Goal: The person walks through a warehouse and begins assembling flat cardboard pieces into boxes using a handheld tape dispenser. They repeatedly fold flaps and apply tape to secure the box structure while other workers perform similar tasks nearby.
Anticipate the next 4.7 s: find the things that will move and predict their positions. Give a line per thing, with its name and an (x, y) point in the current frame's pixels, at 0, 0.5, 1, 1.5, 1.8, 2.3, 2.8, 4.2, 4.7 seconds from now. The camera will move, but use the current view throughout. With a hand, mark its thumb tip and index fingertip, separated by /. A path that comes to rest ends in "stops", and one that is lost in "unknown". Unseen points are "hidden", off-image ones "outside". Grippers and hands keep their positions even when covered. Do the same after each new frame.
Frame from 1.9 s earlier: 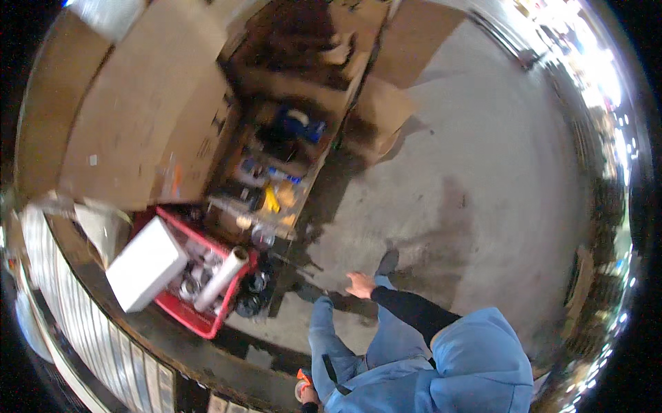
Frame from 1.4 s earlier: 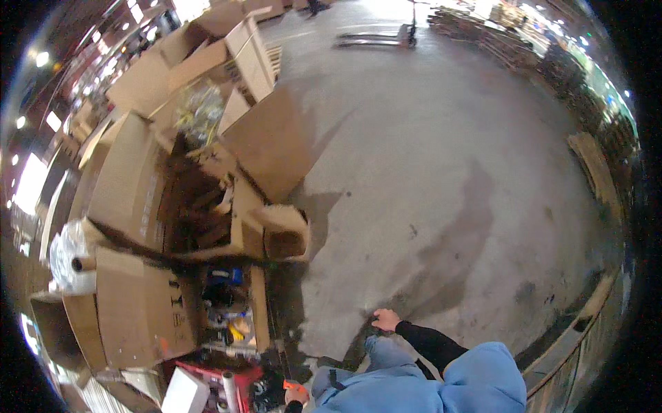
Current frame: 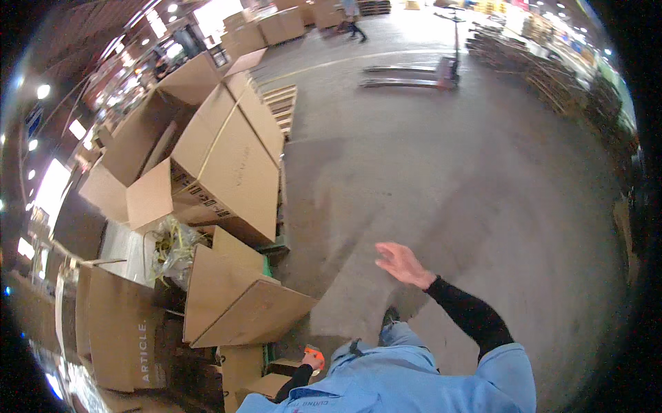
orange handheld tape dispenser: (313, 357) (324, 290) (334, 225) (340, 176) (323, 138) (298, 127) (283, 117) (204, 129) (181, 156)
left hand: (324, 360)/(317, 354) (320, 273)/(316, 271) (320, 188)/(315, 190) (348, 174)/(346, 176) (328, 135)/(328, 138) (303, 124)/(302, 126) (286, 113)/(286, 116) (205, 126)/(205, 130) (181, 154)/(181, 157)
right hand: (377, 264)/(377, 248) (235, 158)/(236, 153) (316, 86)/(314, 86) (342, 86)/(337, 88) (386, 101)/(388, 99) (342, 97)/(342, 98) (269, 72)/(270, 73) (199, 109)/(199, 110) (178, 138)/(180, 139)

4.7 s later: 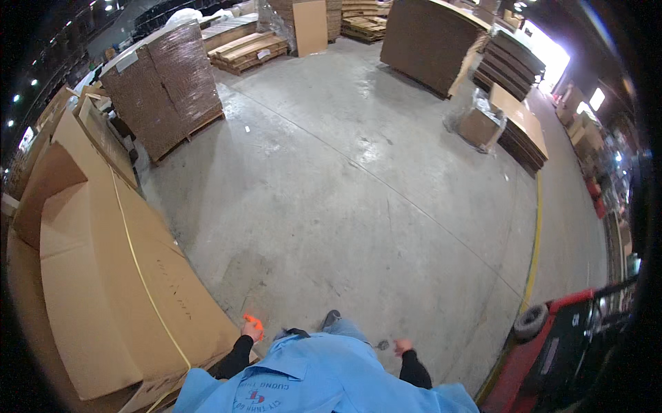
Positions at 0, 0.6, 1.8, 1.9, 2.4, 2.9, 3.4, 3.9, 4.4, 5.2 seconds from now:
orange handheld tape dispenser: (253, 324) (286, 207) (300, 78) (304, 68) (319, 54) (329, 43) (342, 42) (360, 38) (375, 34) (389, 30)
left hand: (262, 328)/(258, 324) (295, 209)/(290, 211) (303, 79)/(300, 80) (309, 70)/(305, 71) (321, 65)/(318, 67) (331, 45)/(329, 45) (345, 42)/(344, 44) (361, 38)/(361, 39) (377, 35)/(376, 36) (391, 31)/(389, 31)
right hand: (391, 339)/(390, 341) (387, 214)/(386, 218) (360, 91)/(362, 96) (358, 85)/(359, 90) (361, 53)/(362, 56) (367, 54)/(369, 58) (378, 45)/(380, 48) (391, 47)/(392, 50) (400, 43)/(401, 45) (411, 38)/(412, 40)

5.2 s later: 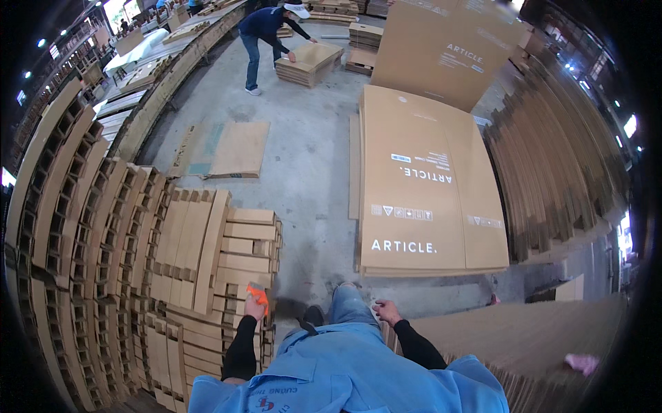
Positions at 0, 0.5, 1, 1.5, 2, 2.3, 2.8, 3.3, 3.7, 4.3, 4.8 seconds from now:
orange handheld tape dispenser: (259, 297) (271, 241) (258, 176) (304, 92) (321, 52) (315, 42) (312, 23) (308, 14) (314, 4) (310, 1) outside
left hand: (266, 305)/(259, 301) (280, 244)/(275, 245) (260, 176)/(257, 178) (304, 96)/(302, 97) (322, 54)/(322, 56) (317, 43)/(315, 44) (315, 24)/(313, 24) (312, 15)/(308, 14) (317, 5)/(317, 3) outside outside
right hand: (372, 308)/(375, 303) (365, 197)/(368, 194) (334, 133)/(338, 134) (340, 108)/(344, 111) (358, 74)/(362, 77) (352, 64)/(356, 68) (345, 45)/(348, 48) (326, 13)/(328, 16) (316, 3)/(316, 5) outside/(311, 1) outside

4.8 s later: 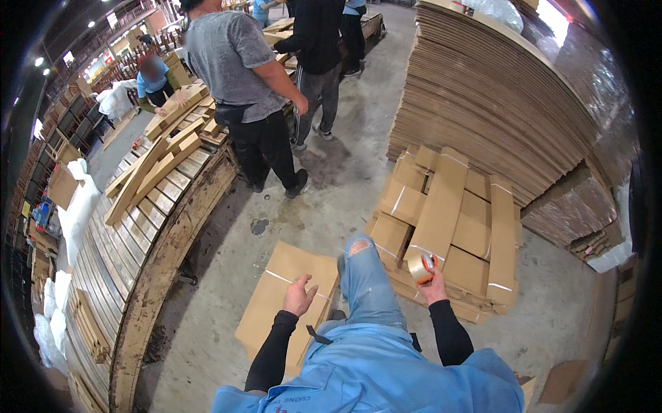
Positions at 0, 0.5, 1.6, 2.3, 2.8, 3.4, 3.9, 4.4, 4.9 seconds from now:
orange handheld tape dispenser: (423, 267) (380, 211) (367, 124) (384, 101) (398, 75) (382, 64) (350, 44) (349, 44) (340, 41)
left hand: (314, 289)/(307, 280) (327, 193)/(323, 187) (307, 152)/(295, 155) (335, 111)/(324, 115) (348, 88)/(343, 90) (342, 55)/(338, 57) (334, 59)/(331, 61) (328, 45)/(323, 45) (322, 45)/(318, 43)
right hand: (426, 267)/(423, 262) (387, 205)/(384, 199) (370, 118)/(369, 121) (385, 94)/(385, 99) (397, 71)/(395, 74) (383, 60)/(381, 64) (350, 42)/(349, 44) (349, 42)/(348, 44) (340, 39)/(340, 40)

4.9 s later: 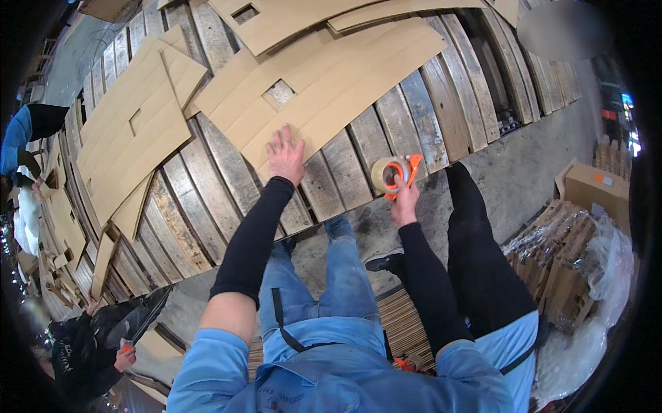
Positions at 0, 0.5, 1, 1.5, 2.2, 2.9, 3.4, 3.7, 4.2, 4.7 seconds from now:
orange handheld tape dispenser: (394, 174) (412, 140) (414, 138) (414, 138) (414, 138) (414, 138) (411, 165) (327, 175) (358, 203) (362, 199)
creased cardboard sheet with square cutouts: (316, 88) (330, 78) (284, 167) (277, 179) (290, 195) (315, 178) (324, 177) (320, 189) (323, 189) (332, 175)
left hand: (299, 167)/(296, 144) (237, 163)/(246, 140) (221, 280)/(227, 270) (243, 226)/(228, 210) (303, 234)/(292, 225) (309, 225)/(305, 223) (323, 212)/(321, 207) (327, 206)/(325, 202) (328, 210)/(328, 202) (335, 197)/(332, 173)
right hand: (395, 176)/(398, 169) (414, 139)/(424, 131) (366, 218)/(368, 183) (329, 189)/(295, 170) (342, 201)/(332, 186) (384, 159)/(402, 138) (415, 167)/(418, 148) (344, 187)/(331, 170) (373, 214)/(357, 199) (376, 214)/(361, 201)

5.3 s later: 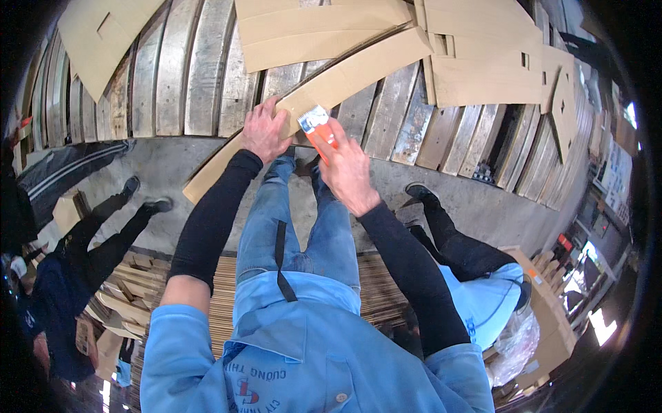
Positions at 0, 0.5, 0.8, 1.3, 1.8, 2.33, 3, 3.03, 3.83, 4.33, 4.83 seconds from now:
orange handheld tape dispenser: (320, 132) (329, 117) (344, 137) (352, 141) (420, 195) (404, 190) (430, 172) (426, 169) (442, 195) (465, 171) (488, 141)
creased cardboard sheet with square cutouts: (305, 103) (306, 104) (309, 102) (313, 95) (138, 33) (120, 38) stops
creased cardboard sheet with square cutouts: (321, 26) (321, 26) (321, 26) (321, 26) (321, 26) (334, 11) (370, 136) (373, 135) (411, 180) (411, 121) (448, 135)
left hand: (287, 138)/(282, 112) (294, 118)/(284, 107) (298, 123)/(290, 114) (324, 114)/(313, 95) (239, 64)/(227, 34) (338, 51)/(348, 36) (337, 185)/(337, 177) (342, 185)/(338, 176) (393, 168)/(391, 150) (396, 106)/(386, 96) (441, 152)/(431, 120)
right hand: (327, 158)/(316, 133) (341, 146)/(327, 123) (355, 164)/(342, 143) (354, 148)/(353, 139) (418, 202)/(416, 185) (405, 201)/(399, 180) (431, 182)/(428, 157) (427, 177)/(425, 152) (438, 199)/(443, 183) (457, 174)/(461, 155) (476, 144)/(475, 131)

